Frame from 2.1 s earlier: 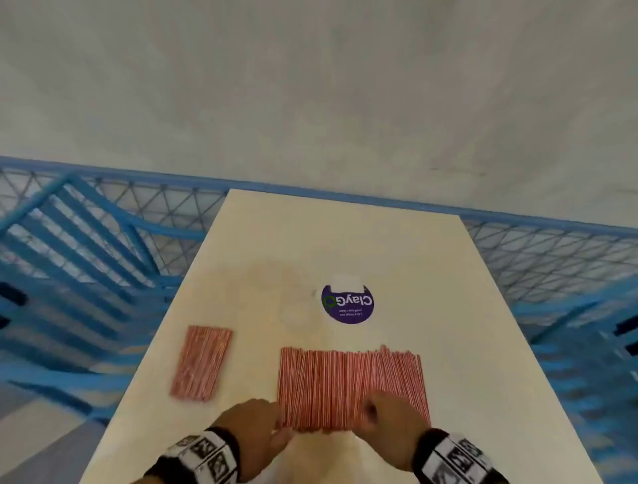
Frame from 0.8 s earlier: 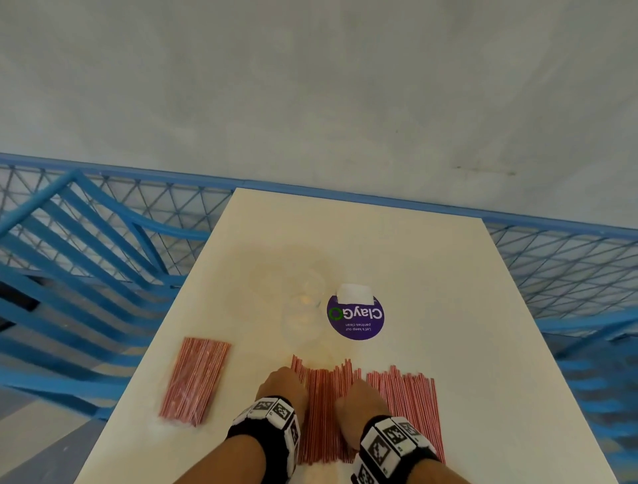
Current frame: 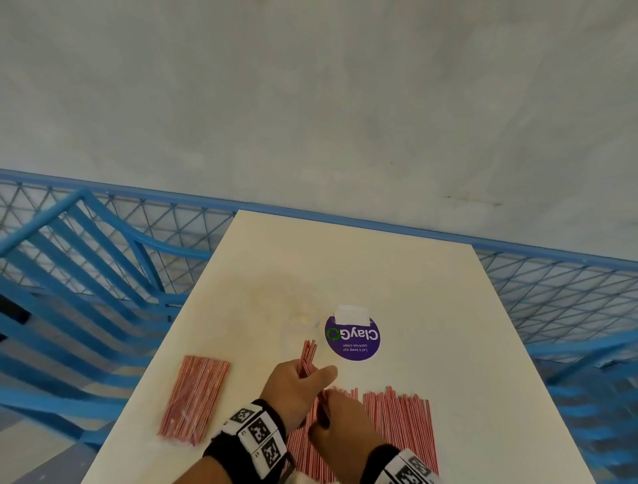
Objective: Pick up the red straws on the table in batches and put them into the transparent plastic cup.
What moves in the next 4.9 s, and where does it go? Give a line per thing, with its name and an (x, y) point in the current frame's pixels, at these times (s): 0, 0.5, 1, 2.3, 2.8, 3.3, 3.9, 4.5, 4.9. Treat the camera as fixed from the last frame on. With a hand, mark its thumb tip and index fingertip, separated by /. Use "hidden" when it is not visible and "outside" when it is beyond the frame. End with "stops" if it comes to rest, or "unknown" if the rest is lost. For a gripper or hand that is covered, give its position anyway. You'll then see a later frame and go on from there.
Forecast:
bunch of red straws: (311, 374) (307, 358) (295, 354) (291, 349) (309, 338) hidden hidden (307, 307) (307, 307)
left hand: (335, 365)/(315, 386) (329, 339)/(318, 362) (320, 318)/(308, 366) (318, 310)/(303, 348) (335, 308)/(326, 345) unknown
right hand: (311, 418)/(313, 418) (289, 410)/(303, 435) (291, 444)/(275, 432) (370, 344)/(334, 384) (349, 337)/(297, 390) unknown

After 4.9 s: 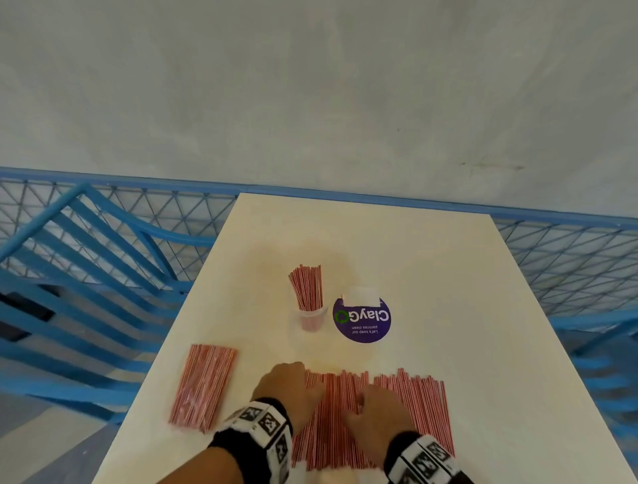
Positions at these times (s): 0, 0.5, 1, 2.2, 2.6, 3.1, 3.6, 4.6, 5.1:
bunch of red straws: hidden hidden (334, 410) (313, 369) (302, 361) (298, 356) (300, 369) (283, 322) (287, 327)
left hand: (324, 379)/(304, 383) (332, 403)/(315, 398) (318, 377)/(309, 390) (322, 336)/(304, 360) (325, 322)/(312, 356) (327, 306)/(315, 360) (332, 333)/(318, 371) (305, 273)/(291, 314) (306, 283)/(299, 322)
right hand: (340, 407)/(351, 405) (346, 397)/(352, 395) (353, 393)/(356, 390) (301, 411)/(317, 430) (293, 415)/(305, 440) (338, 376)/(297, 420) (338, 371)/(327, 409) (353, 346)/(320, 388) (337, 346)/(300, 380)

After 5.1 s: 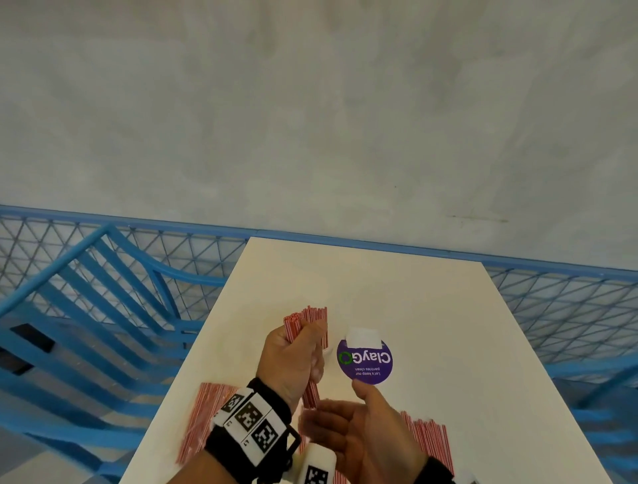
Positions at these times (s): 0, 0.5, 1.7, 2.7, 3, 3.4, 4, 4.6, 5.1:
bunch of red straws: hidden hidden (333, 460) hidden hidden (314, 433) (321, 430) (324, 424) (310, 408)

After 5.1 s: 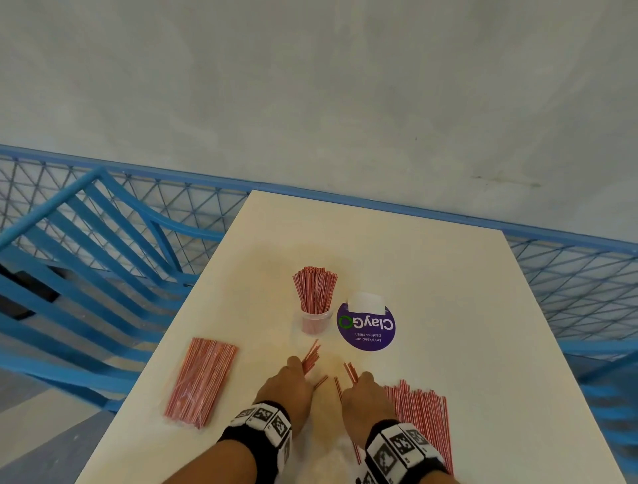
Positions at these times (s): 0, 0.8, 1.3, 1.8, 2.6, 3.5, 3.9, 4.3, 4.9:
bunch of red straws: (305, 369) (308, 376) (314, 379) (293, 369) (326, 360) (289, 305) (306, 316) (307, 329) (321, 335)
left hand: (320, 369)/(300, 374) (299, 387)/(294, 388) (310, 399)/(299, 393) (295, 376)/(295, 384) (339, 347)/(326, 370) (310, 267)/(307, 310) (336, 293)/(318, 327) (335, 313)/(318, 338) (347, 345)/(334, 369)
right hand: (352, 388)/(354, 387) (342, 401)/(345, 404) (346, 400)/(351, 407) (356, 385)/(350, 399) (320, 407)/(335, 416) (331, 367)/(309, 401) (354, 324)/(296, 368) (376, 307)/(359, 300) (317, 339)/(319, 282)

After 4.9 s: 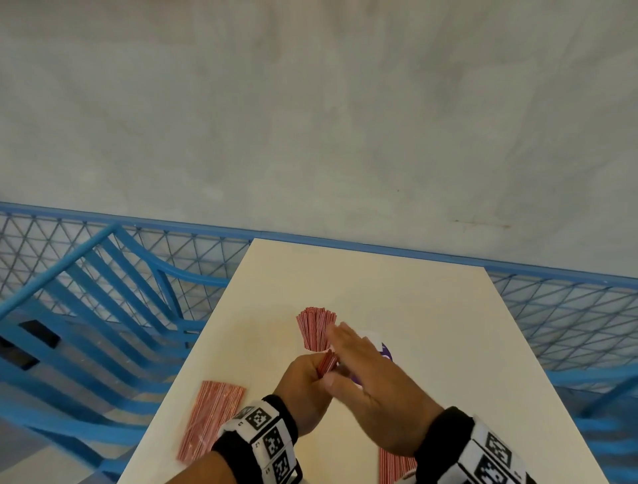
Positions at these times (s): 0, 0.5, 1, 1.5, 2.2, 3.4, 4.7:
bunch of red straws: (325, 367) (309, 307) (324, 328) hidden hidden hidden hidden
bunch of red straws: hidden hidden hidden hidden (415, 459) (379, 398) (332, 370)
left hand: (349, 374)/(338, 396) (319, 273)/(322, 302) (329, 290)/(329, 308) (380, 345)/(371, 361) (396, 447)/(388, 440) (399, 378)/(388, 408) (354, 326)/(343, 364)
right hand: (324, 366)/(323, 318) (388, 417)/(382, 400) (403, 461)/(375, 422) (429, 445)/(437, 439) (426, 455)/(432, 455) (384, 421)/(389, 425) (351, 410)/(322, 435)

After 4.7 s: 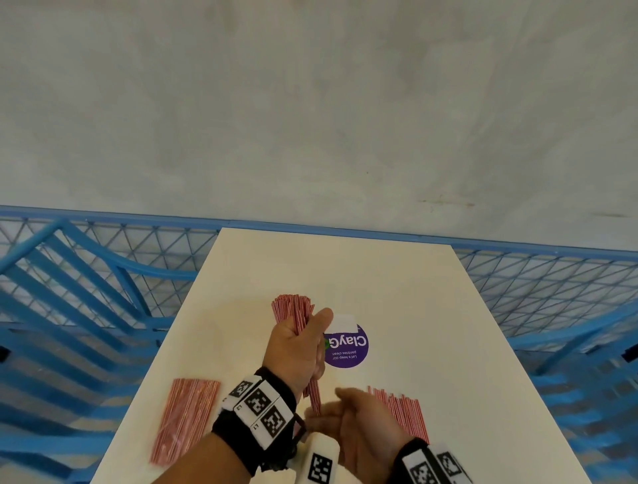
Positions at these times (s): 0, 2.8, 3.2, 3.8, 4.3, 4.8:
bunch of red straws: (307, 357) (295, 314) (295, 315) hidden hidden hidden
bunch of red straws: (404, 421) (404, 421) (404, 421) (404, 421) (404, 421) (397, 435)
left hand: (327, 311)/(317, 350) (293, 277)/(294, 295) (287, 280)/(287, 301) (269, 278)/(290, 293) (366, 366)/(359, 383) (374, 424)/(366, 429)

